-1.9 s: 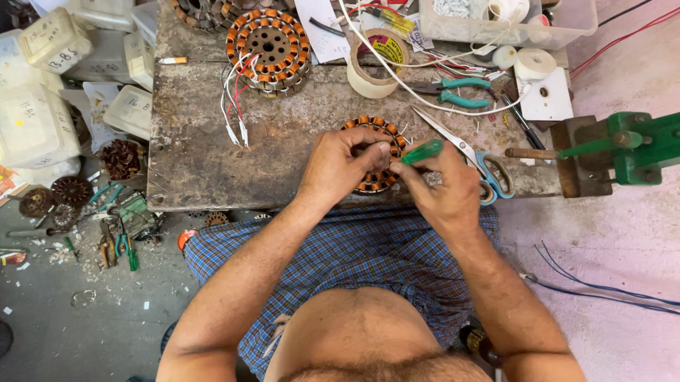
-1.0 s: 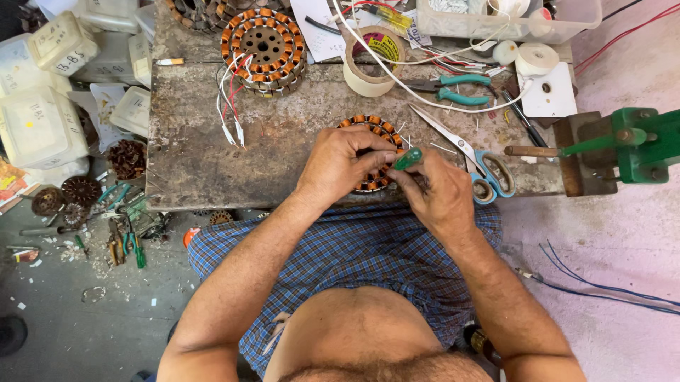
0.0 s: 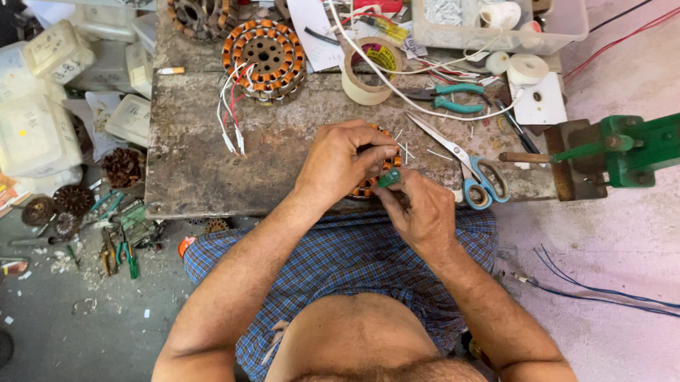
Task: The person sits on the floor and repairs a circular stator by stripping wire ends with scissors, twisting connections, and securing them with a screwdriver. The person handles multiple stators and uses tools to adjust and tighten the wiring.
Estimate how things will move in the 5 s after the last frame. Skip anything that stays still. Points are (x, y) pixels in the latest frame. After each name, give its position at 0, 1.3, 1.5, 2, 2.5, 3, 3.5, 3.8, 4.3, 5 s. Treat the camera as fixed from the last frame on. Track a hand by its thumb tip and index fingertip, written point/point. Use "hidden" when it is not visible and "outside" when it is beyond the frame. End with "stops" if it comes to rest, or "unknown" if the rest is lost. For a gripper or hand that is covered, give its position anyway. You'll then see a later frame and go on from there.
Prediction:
copper-wound circular stator: (367, 161) (359, 159) stops
green-handled screwdriver: (389, 179) (447, 118) stops
small white insulation sleeve: hidden (409, 150) (409, 150) (409, 150) (409, 150) (409, 150) (411, 144) (413, 140) (401, 143) (381, 146)
left hand: (391, 150)/(393, 143) (350, 209)/(335, 146) (359, 199)/(341, 166) (359, 193)/(349, 179) (354, 206)/(348, 198) (368, 240)/(378, 227) (356, 264)/(356, 225) (324, 188)/(323, 174) (331, 182)/(342, 153) (371, 185)/(370, 156)
right hand: (376, 189)/(390, 175) (390, 190)/(392, 177) (365, 195)/(371, 179) (368, 191)/(374, 179) (379, 205)/(384, 198) (394, 240)/(400, 230) (404, 155)/(413, 150) (413, 144)/(414, 142) (368, 180)/(370, 166) (379, 164)/(385, 156)

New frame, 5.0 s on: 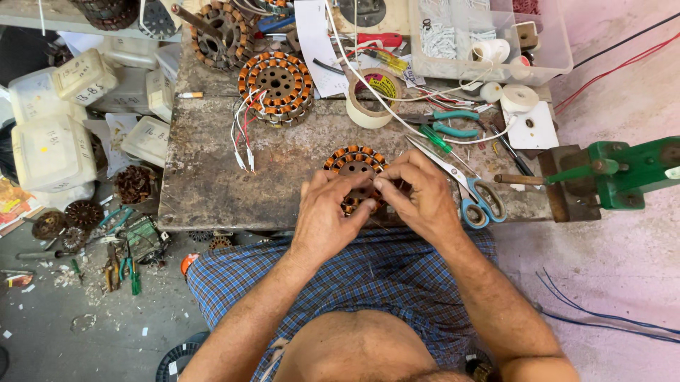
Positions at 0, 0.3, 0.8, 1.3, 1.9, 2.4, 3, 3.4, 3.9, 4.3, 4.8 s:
small white insulation sleeve: (379, 168) (393, 164) (396, 166) (397, 173) (394, 168) (403, 165) (402, 168) (395, 173) (387, 180) hidden hidden
left hand: (370, 205)/(369, 177) (386, 188)/(382, 177) (389, 184)/(385, 178) (387, 186)/(385, 180) (388, 186)/(386, 181) (390, 186)/(385, 180) (390, 186)/(386, 180) (388, 188)/(384, 179) (380, 194)/(377, 182) (384, 186)/(382, 177) (381, 186)/(382, 176)
right hand: (377, 184)/(383, 177) (390, 177)/(394, 171) (402, 168)/(405, 146) (399, 179)/(397, 166) (400, 175)/(400, 168) (405, 171)/(404, 156) (403, 174)/(403, 163) (397, 180)/(395, 169) (385, 188)/(383, 177) (377, 198)/(379, 187) (374, 202)/(374, 186)

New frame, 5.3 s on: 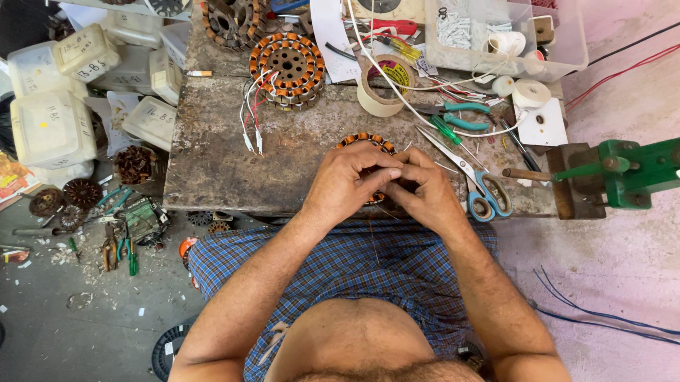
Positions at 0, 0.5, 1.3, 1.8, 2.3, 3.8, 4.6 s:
copper-wound circular stator: (365, 168) (366, 167) (366, 169) (364, 169) (365, 170) (393, 140) (387, 143)
left hand: (396, 174)/(397, 165) (346, 185)/(367, 141) (370, 218)/(357, 130) (370, 218)/(358, 129) (370, 217)/(357, 129) (392, 112)/(395, 95) (384, 119)/(391, 94)
right hand: (382, 188)/(382, 171) (386, 188)/(389, 177) (385, 193)/(384, 179) (384, 189)/(388, 179) (387, 188)/(388, 178) (426, 133)/(418, 132) (433, 145)/(435, 138)

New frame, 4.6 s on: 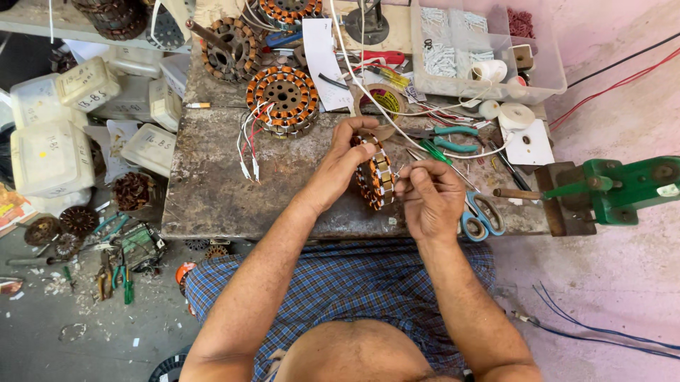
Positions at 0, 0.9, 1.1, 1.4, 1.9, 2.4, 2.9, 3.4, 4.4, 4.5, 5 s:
copper-wound circular stator: (373, 171) (366, 167) (368, 166) (369, 167) (372, 169) (372, 172) (370, 173) (375, 172) (366, 155) (366, 155) (361, 148)
left hand: (369, 148)/(374, 123) (365, 139)/(377, 127) (367, 141)/(379, 127) (369, 140)/(380, 126) (343, 171)/(351, 156) (361, 191)/(363, 175) (348, 193)/(350, 189) (339, 232)/(335, 227) (370, 180)/(370, 146) (373, 188)/(375, 124) (391, 185)/(398, 166)
right hand: (418, 171)/(419, 164) (390, 183)/(391, 172) (390, 182)/(391, 172) (390, 183)/(392, 173) (388, 188)/(387, 173) (391, 190)/(399, 166) (366, 211)/(401, 167) (401, 187)/(416, 164) (393, 186)/(396, 177) (398, 183)/(401, 176) (396, 183)/(402, 176)

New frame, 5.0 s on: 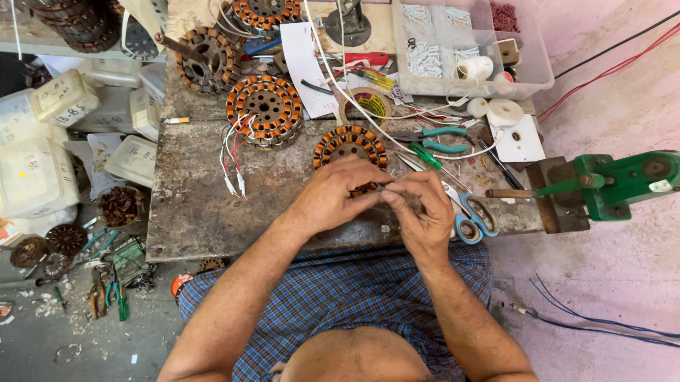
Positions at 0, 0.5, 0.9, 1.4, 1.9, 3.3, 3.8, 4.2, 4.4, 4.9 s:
left hand: (382, 197)/(388, 177) (368, 172)/(366, 166) (368, 174)/(367, 166) (360, 166)/(354, 163) (360, 158)/(353, 155) (360, 158)/(351, 156) (360, 155)/(354, 149) (359, 158)/(353, 150) (362, 158)/(356, 146) (363, 169)/(358, 167)
right hand: (387, 194)/(393, 187) (410, 178)/(411, 173) (380, 174)/(383, 166) (399, 173)/(402, 165) (385, 173)/(391, 154) (382, 176)/(390, 155) (380, 176)/(389, 156) (380, 177)/(388, 155) (381, 177)/(390, 154) (377, 178)/(398, 164)

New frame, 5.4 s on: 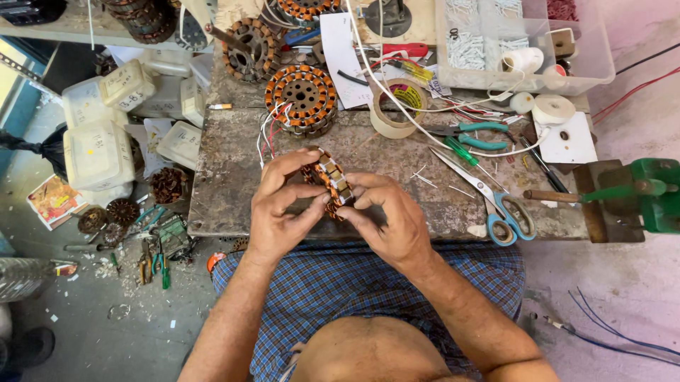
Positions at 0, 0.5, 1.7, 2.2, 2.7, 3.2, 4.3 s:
copper-wound circular stator: (328, 184) (311, 197) (322, 214) (340, 200) (343, 198) stops
small white insulation sleeve: (426, 181) (426, 181) (426, 181) (426, 181) (426, 181) (416, 179) (369, 190)
left hand: (326, 200)/(323, 190) (308, 218)/(302, 214) (330, 257)/(276, 236) (355, 239)/(320, 222) (313, 220)/(310, 205) (349, 217)/(342, 193) (364, 199)/(360, 188)
right hand: (345, 213)/(365, 202) (343, 208)/(353, 191) (352, 184)/(368, 179) (391, 170)/(411, 165) (434, 180)/(435, 171) (424, 183)/(433, 177) (376, 193)/(373, 181)

